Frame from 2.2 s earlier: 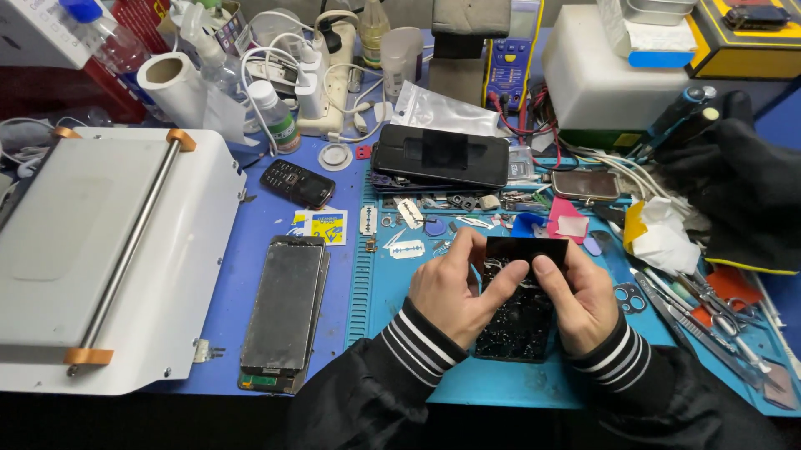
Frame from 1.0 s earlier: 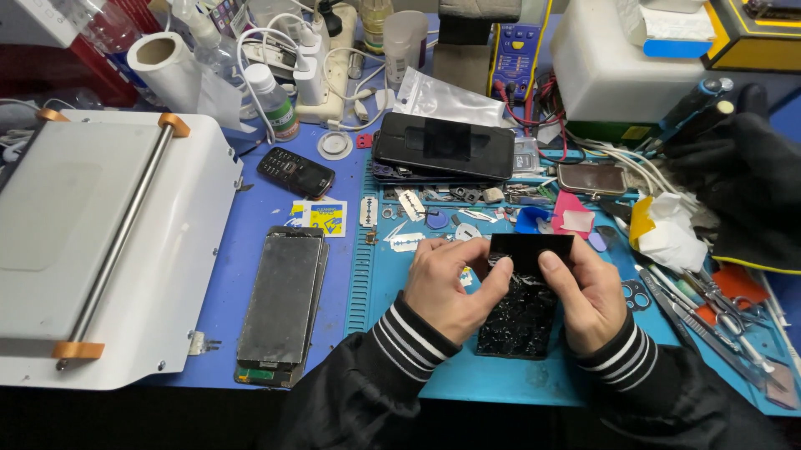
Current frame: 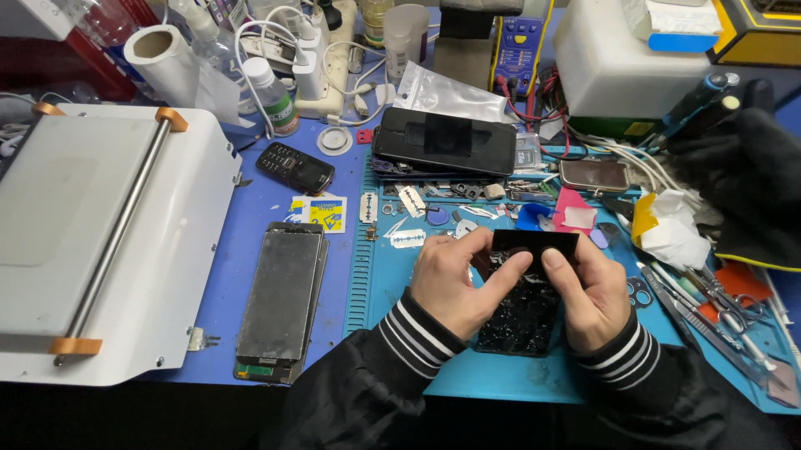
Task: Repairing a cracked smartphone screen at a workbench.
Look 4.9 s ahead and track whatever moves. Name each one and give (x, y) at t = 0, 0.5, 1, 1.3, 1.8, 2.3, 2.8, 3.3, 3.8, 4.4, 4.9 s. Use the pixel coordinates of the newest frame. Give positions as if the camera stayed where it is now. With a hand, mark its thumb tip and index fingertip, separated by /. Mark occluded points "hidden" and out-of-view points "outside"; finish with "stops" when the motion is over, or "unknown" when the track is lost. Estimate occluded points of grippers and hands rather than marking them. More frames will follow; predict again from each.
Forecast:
left hand: (527, 260)/(502, 264) (524, 264)/(503, 263) (507, 255)/(502, 263) (530, 265)/(504, 262) (514, 262)/(498, 260) (489, 253)/(497, 256) (507, 259)/(496, 270) (519, 255)/(491, 265) (511, 256)/(496, 261) (517, 261)/(495, 264) (492, 254)/(503, 262)
right hand: (550, 249)/(541, 267) (551, 244)/(544, 263) (550, 248)/(540, 260) (546, 249)/(535, 260) (549, 250)/(536, 234) stops

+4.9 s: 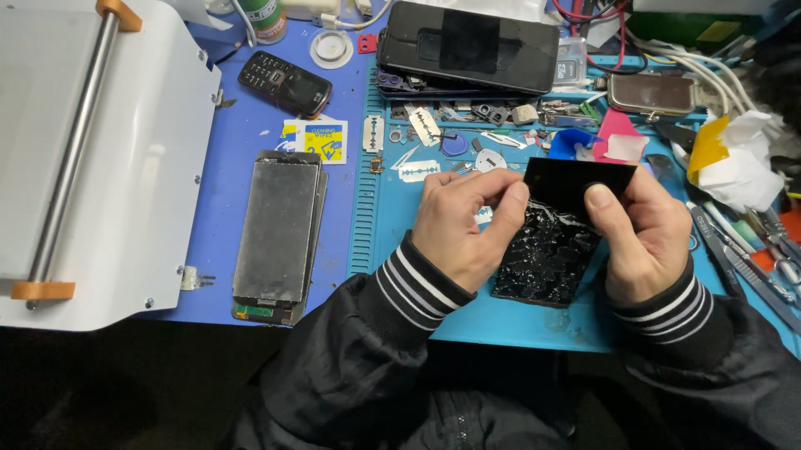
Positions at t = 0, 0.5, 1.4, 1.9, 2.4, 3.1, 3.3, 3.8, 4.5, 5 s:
left hand: (520, 189)/(532, 198) (538, 192)/(525, 206) (527, 198)/(527, 197) (526, 194)/(518, 191) (519, 183)/(517, 190) (523, 197)/(519, 196) (531, 201)/(526, 188) (519, 200)/(511, 202) (520, 201)/(520, 193) (521, 205)/(516, 199)
right hand: (597, 190)/(580, 163) (591, 187)/(574, 195) (596, 186)/(578, 208) (584, 189)/(568, 183) (584, 187)/(570, 170) (586, 188)/(570, 167) (593, 192)/(579, 178) (588, 193)/(574, 175) stops

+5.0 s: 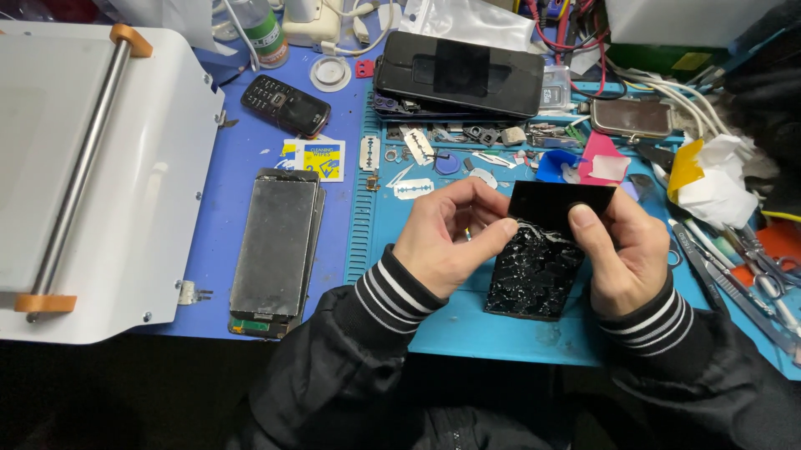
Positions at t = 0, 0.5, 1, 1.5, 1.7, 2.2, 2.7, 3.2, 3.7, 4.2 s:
black smartphone screen panel with glue residue: (542, 251) (542, 251) (546, 250) (549, 250) (547, 253) (557, 259) (549, 248) (554, 245) stops
left hand: (515, 223)/(511, 218) (522, 218)/(505, 232) (521, 210)/(516, 218) (519, 245)/(512, 228) (530, 239)/(510, 228) (525, 238)/(515, 228) (520, 222)/(524, 230) (529, 224)/(527, 223) (531, 226)/(525, 229) (532, 229)/(523, 233)

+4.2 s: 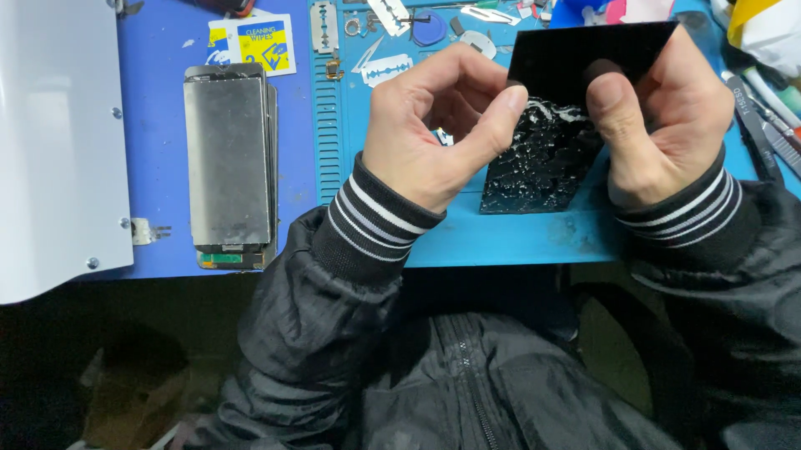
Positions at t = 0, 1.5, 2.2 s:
left hand: (522, 96)/(512, 105) (505, 86)/(506, 130) (505, 89)/(517, 105)
right hand: (606, 81)/(597, 22) (532, 99)/(588, 35) (528, 109)/(583, 26)

